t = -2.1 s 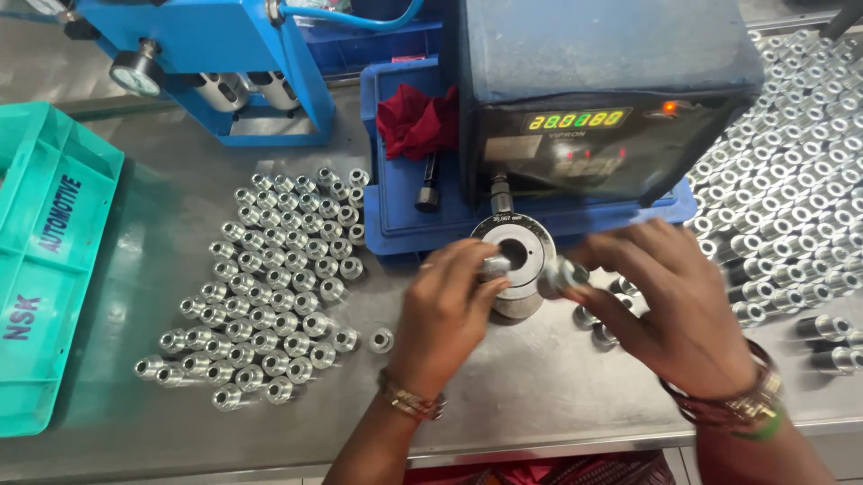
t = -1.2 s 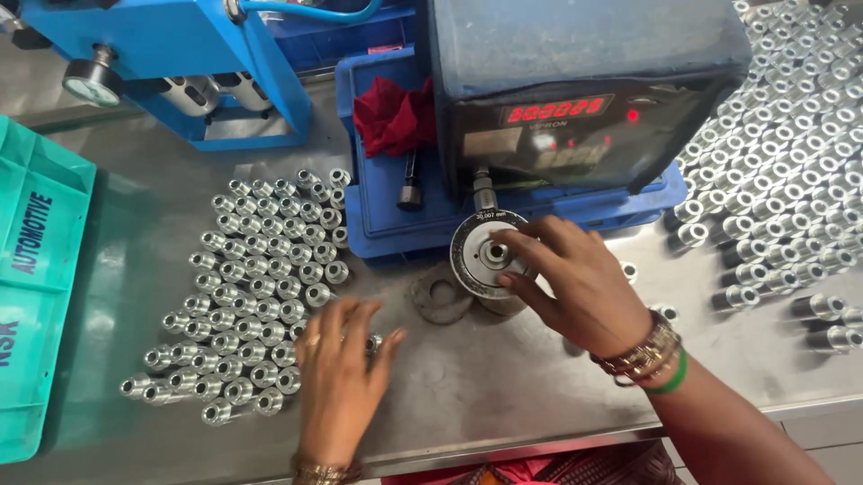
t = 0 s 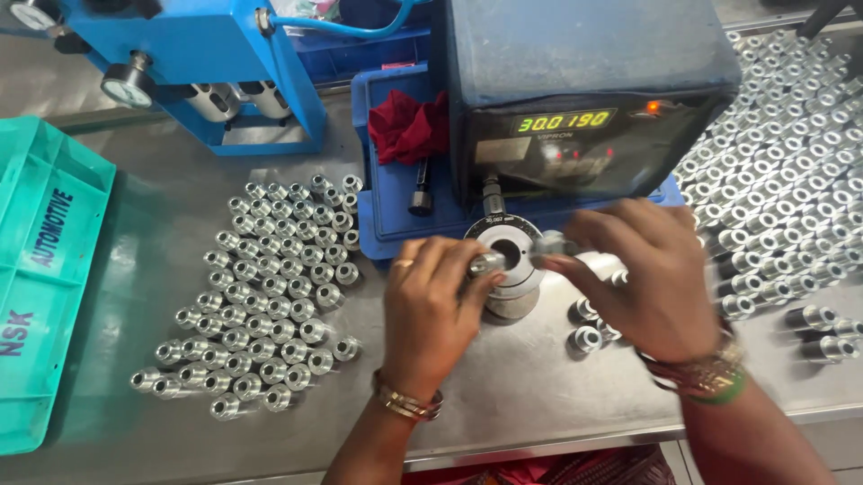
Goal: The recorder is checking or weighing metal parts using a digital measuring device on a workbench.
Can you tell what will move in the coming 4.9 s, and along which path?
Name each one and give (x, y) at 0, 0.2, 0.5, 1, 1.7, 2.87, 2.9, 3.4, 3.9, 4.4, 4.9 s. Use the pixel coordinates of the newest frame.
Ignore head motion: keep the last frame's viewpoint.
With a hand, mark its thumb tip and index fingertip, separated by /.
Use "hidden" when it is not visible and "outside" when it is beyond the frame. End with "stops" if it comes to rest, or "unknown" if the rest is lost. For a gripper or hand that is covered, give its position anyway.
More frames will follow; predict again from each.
silver metal bushing: (550, 248) (565, 324) (562, 338) stops
silver metal bushing: (488, 264) (514, 250) (521, 248) (507, 253) (508, 255) (580, 286) (580, 286) hidden hidden hidden (577, 282)
silver metal bushing: (347, 349) (347, 349) (347, 349) (353, 352) (359, 355) (519, 254) (519, 254) (507, 255) (505, 252) (509, 250) (541, 353)
silver metal bushing: (320, 361) (320, 361) (320, 361) (320, 361) (320, 361) (320, 361) (320, 361) (324, 359) (328, 358) (349, 335) (519, 251)
left hand: (500, 274)/(480, 251) (527, 264)/(512, 236) (527, 262)/(523, 233) (414, 329)/(401, 304) (352, 364)/(354, 343) (512, 262)/(525, 235) (510, 263)/(524, 234) (401, 338)/(392, 310) (325, 371)/(325, 348) (343, 353)/(337, 327) (514, 264)/(515, 236)
right hand: (541, 274)/(565, 244) (563, 332)/(580, 301) (564, 347)/(569, 317) (511, 278)/(508, 242) (501, 273)/(511, 245) (581, 288)/(594, 265) (581, 288)/(594, 264) (513, 281)/(507, 244) (500, 271)/(506, 242) (500, 271)/(508, 242) (551, 356)/(550, 318)

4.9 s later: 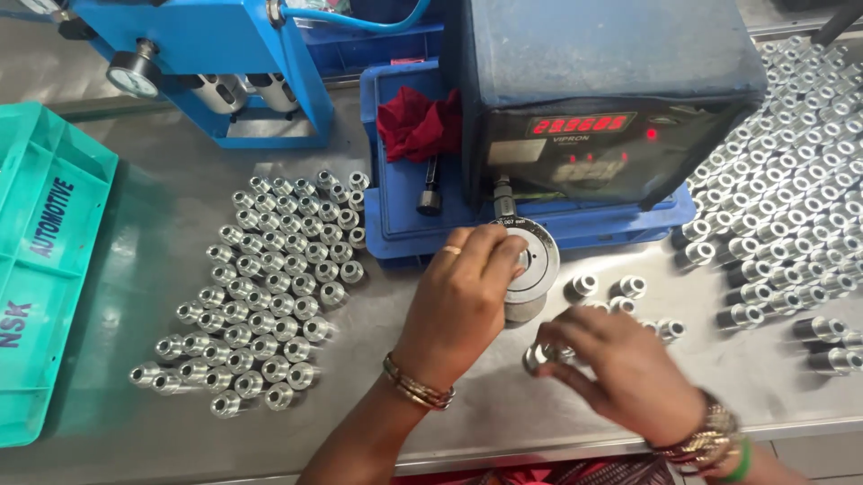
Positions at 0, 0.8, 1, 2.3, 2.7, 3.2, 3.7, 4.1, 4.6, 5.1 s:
silver metal bushing: (583, 286) (583, 286) (583, 286) (583, 286) (583, 286) (583, 286) (583, 286) (583, 286) (645, 287) hidden
silver metal bushing: (519, 256) (498, 260) (498, 255) (609, 259) (588, 262) (596, 262) (615, 268) hidden hidden hidden
silver metal bushing: (301, 376) (293, 380) (292, 381) (471, 280) (482, 273) (495, 265) (507, 258) stops
silver metal bushing: (586, 345) (586, 345) (586, 345) (586, 345) (586, 345) (586, 345) (586, 345) (583, 344) (635, 366) hidden
silver metal bushing: (587, 313) (587, 313) (587, 313) (587, 313) (587, 313) (587, 313) (587, 313) (587, 313) (654, 347) hidden
left hand: (512, 266)/(514, 239) (335, 386)/(320, 369) (315, 410)/(305, 384) (447, 297)/(456, 266) (501, 270)/(523, 240) (490, 283)/(518, 253) (398, 361)/(395, 337) (593, 389)/(578, 304) (652, 391)/(659, 302) (762, 373)/(774, 286)
right hand: (549, 359)/(548, 321) (498, 281)/(493, 250) (497, 278)/(499, 248) (606, 261)/(623, 246) (595, 263)/(597, 246) (588, 279)/(591, 251) (598, 284)/(597, 260) (602, 323)/(605, 300) (643, 401)/(673, 342) (754, 376)/(817, 305)

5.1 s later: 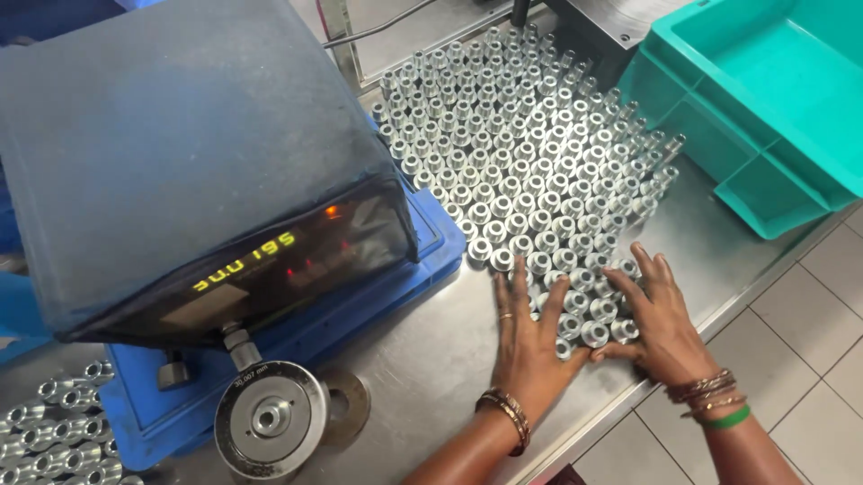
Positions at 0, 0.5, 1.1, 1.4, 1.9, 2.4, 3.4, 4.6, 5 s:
silver metal bushing: (268, 418) (268, 418) (266, 402) (247, 422) (347, 368) (429, 393) stops
silver metal bushing: hidden hidden outside outside outside outside (221, 453) (292, 401) (397, 395)
silver metal bushing: outside outside outside outside outside outside outside (225, 453) (240, 434)
left hand: (590, 359)/(565, 277) (595, 357)/(560, 290) outside outside outside (278, 433)/(247, 397) outside (256, 450)/(228, 427) (273, 428)/(255, 393)
right hand: (593, 352)/(610, 268) (629, 311)/(634, 230) (301, 420)/(269, 360) (262, 429)/(249, 398) (367, 381)/(360, 342) (448, 352)/(451, 311) (262, 429)/(257, 395) (333, 378)/(334, 339) (410, 374)/(416, 345)

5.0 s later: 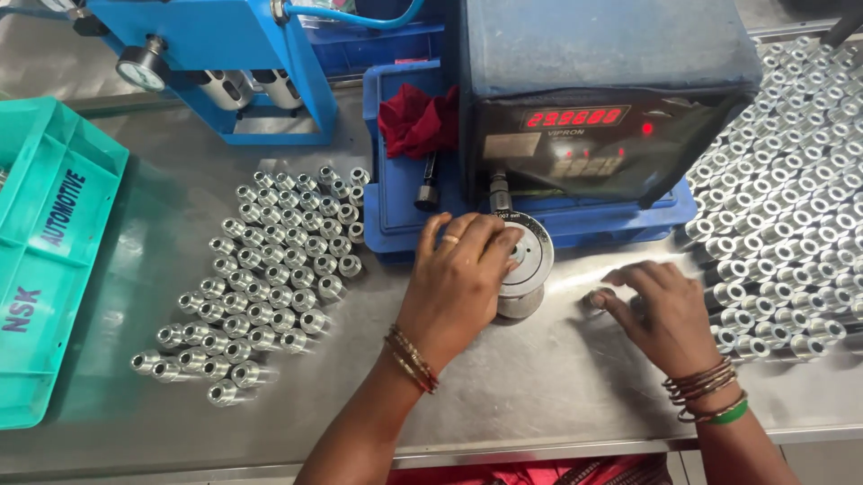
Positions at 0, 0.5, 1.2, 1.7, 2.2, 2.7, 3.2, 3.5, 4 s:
silver metal bushing: (508, 251) (507, 250) (509, 247) (605, 333) hidden hidden hidden (624, 342) hidden
silver metal bushing: (293, 341) (292, 344) (341, 361) (508, 252) (502, 249) (504, 247) (507, 250) (588, 240) (587, 303)
silver metal bushing: (313, 322) (313, 322) (313, 322) (313, 322) (313, 322) (348, 371) (392, 337) (514, 261) hidden
left hand: (515, 265)/(514, 234) (299, 353)/(286, 332) (337, 367)/(332, 347) (507, 261)/(510, 235) (403, 293)/(393, 260) (362, 359)/(345, 344) (423, 321)/(400, 322) (528, 273)/(509, 241) (521, 284)/(533, 242)
right hand: (593, 301)/(609, 281) (502, 266)/(496, 239) (508, 264)/(512, 235) (603, 339)/(606, 315) (534, 281)/(532, 244) (503, 262)/(502, 237) (509, 265)/(511, 237) (586, 261)/(599, 222) (592, 316)/(590, 285)

